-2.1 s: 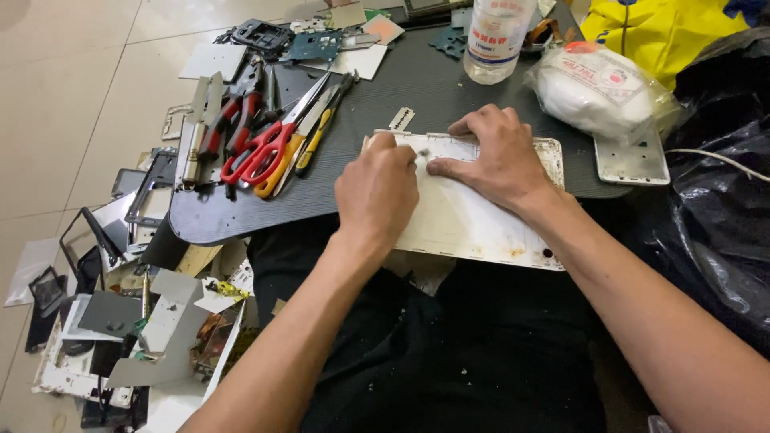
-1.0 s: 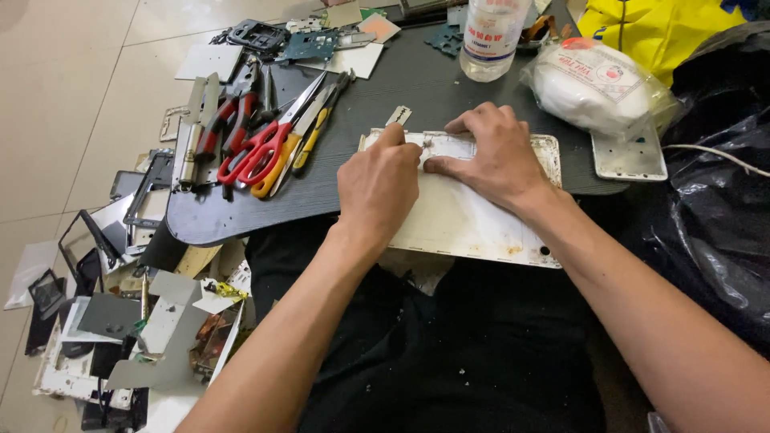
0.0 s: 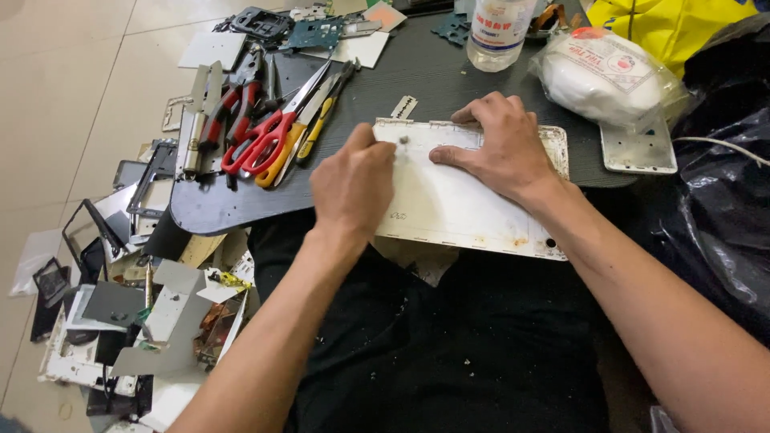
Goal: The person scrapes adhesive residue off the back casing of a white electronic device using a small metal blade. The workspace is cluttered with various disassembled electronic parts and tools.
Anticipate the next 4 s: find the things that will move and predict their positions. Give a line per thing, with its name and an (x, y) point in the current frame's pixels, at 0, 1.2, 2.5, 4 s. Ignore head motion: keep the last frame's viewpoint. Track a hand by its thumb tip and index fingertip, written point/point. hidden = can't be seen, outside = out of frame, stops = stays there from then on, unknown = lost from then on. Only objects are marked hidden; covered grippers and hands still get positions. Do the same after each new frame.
small thin metal scraping tool: (397, 143) (397, 142) (370, 142) (396, 161)
left hand: (387, 149)/(392, 152) (385, 154)/(391, 152) (361, 154)/(359, 149) (381, 170)/(389, 172)

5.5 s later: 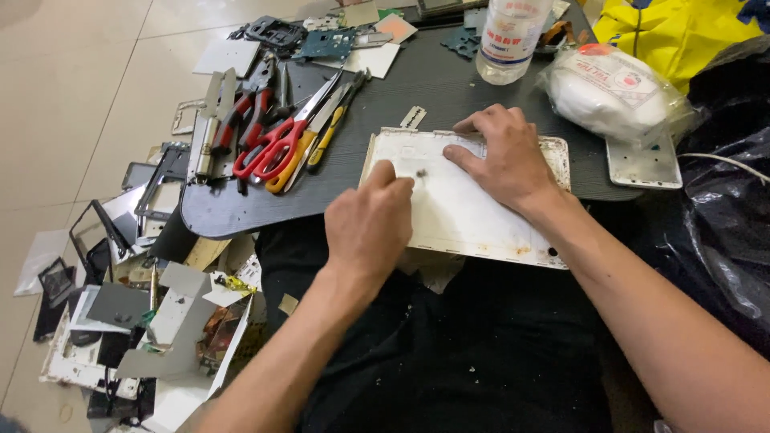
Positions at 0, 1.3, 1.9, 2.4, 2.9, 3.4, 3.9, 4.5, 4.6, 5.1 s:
small thin metal scraping tool: (415, 177) (397, 173) (425, 180) (418, 141) (458, 147) (476, 148) (448, 144) (433, 129) (444, 132) (460, 138)
left hand: (399, 192)/(403, 189) (384, 188)/(390, 184) (405, 195)/(413, 194) (406, 149)/(414, 146) (440, 162)/(450, 161) (457, 163)/(466, 160) (433, 158)/(439, 158) (419, 143)/(426, 136) (430, 143)/(437, 138) (446, 146)/(452, 149)
right hand: (447, 148)/(460, 132) (447, 146)/(460, 131) (482, 124)/(463, 126) (499, 136)/(499, 130) (494, 139)/(494, 138) stops

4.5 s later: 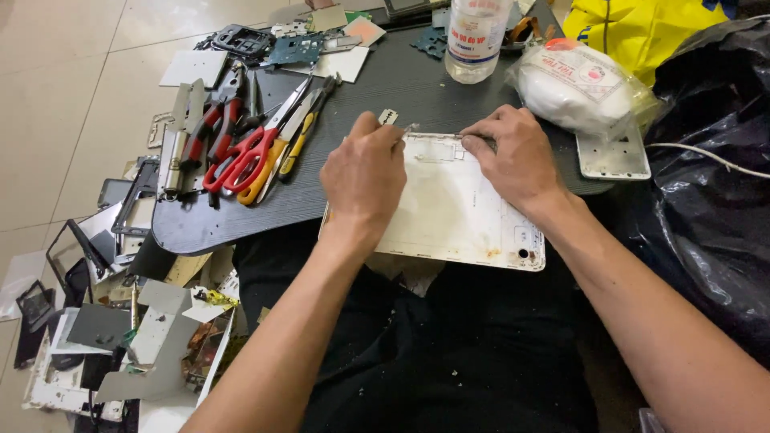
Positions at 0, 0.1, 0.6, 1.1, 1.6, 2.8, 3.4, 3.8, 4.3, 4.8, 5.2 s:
small thin metal scraping tool: (405, 131) (417, 134) (434, 138) (411, 138) (399, 137) (416, 147) (418, 137) (424, 137) (407, 137) (416, 139) (409, 140)
left hand: (392, 146)/(400, 138) (404, 145)/(410, 140) (421, 148)/(426, 150) (397, 147)/(405, 143) (385, 145)/(390, 137) (403, 161)/(405, 150) (408, 144)/(413, 137) (412, 142)/(419, 137) (398, 137)/(404, 140) (405, 145)/(411, 141) (397, 139)/(405, 141)
right hand: (467, 136)/(466, 137) (466, 136)/(465, 137) (465, 137)/(464, 138) (465, 137)/(464, 136) (464, 138)/(465, 137) (439, 148)/(440, 142) (428, 159)/(449, 118) (425, 154)/(450, 117) (430, 158)/(449, 118) (426, 155)/(444, 133) (422, 159)/(442, 136)

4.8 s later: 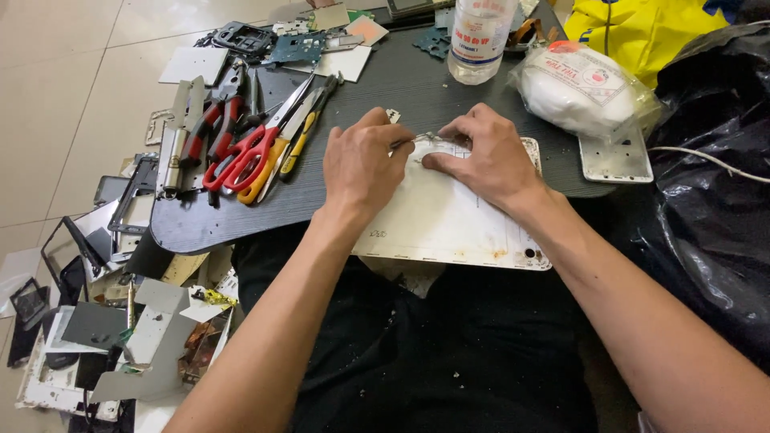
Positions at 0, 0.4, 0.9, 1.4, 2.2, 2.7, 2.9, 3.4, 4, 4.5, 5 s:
small thin metal scraping tool: (417, 138) (411, 140) (401, 137) (401, 137) (396, 142) (395, 144) (393, 144) (380, 141) (396, 143) stops
left hand: (407, 144)/(413, 141) (399, 139)/(407, 140) (389, 141)/(394, 141) (394, 143)/(395, 145) (384, 151)/(388, 148) (385, 155)/(388, 151) (381, 156)/(385, 150) (369, 153)/(373, 149) (385, 152)/(388, 148) (381, 153)/(385, 149) (380, 150)/(386, 155)

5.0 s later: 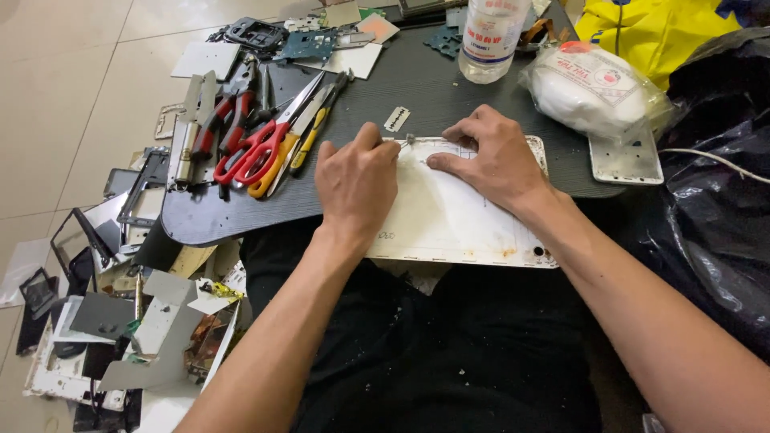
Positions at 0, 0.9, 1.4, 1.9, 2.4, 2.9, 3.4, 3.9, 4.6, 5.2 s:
small thin metal scraping tool: (402, 142) (389, 139) (386, 146) (396, 146) (411, 153) (417, 158) (399, 145) (394, 145) (395, 145) (387, 144)
left hand: (388, 148)/(394, 153) (379, 148)/(381, 146) (374, 158)/(378, 153) (387, 160)/(387, 156) (400, 168)/(403, 156) (406, 168)/(406, 158) (392, 152)/(396, 148) (385, 157)/(389, 153) (378, 155)/(386, 150) (370, 159)/(380, 154)
right hand: (426, 157)/(448, 135) (427, 155)/(447, 134) (426, 155)/(446, 133) (428, 153)/(445, 131) (428, 157)/(428, 154) (422, 161)/(432, 158) (412, 171)/(431, 141) stops

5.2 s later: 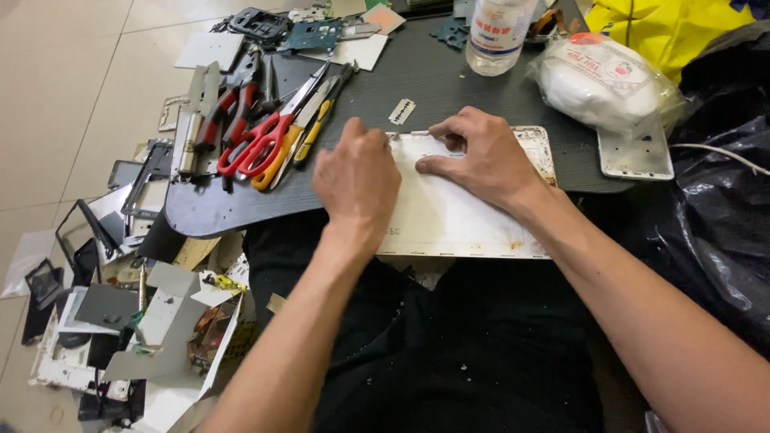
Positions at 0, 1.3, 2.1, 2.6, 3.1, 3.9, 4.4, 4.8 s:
left hand: (372, 153)/(383, 147) (368, 155)/(370, 151) (373, 156)/(376, 150) (370, 156)/(374, 150) (373, 151)/(376, 150) (369, 151)/(370, 145) (356, 137)/(361, 140) (371, 137)/(370, 138)

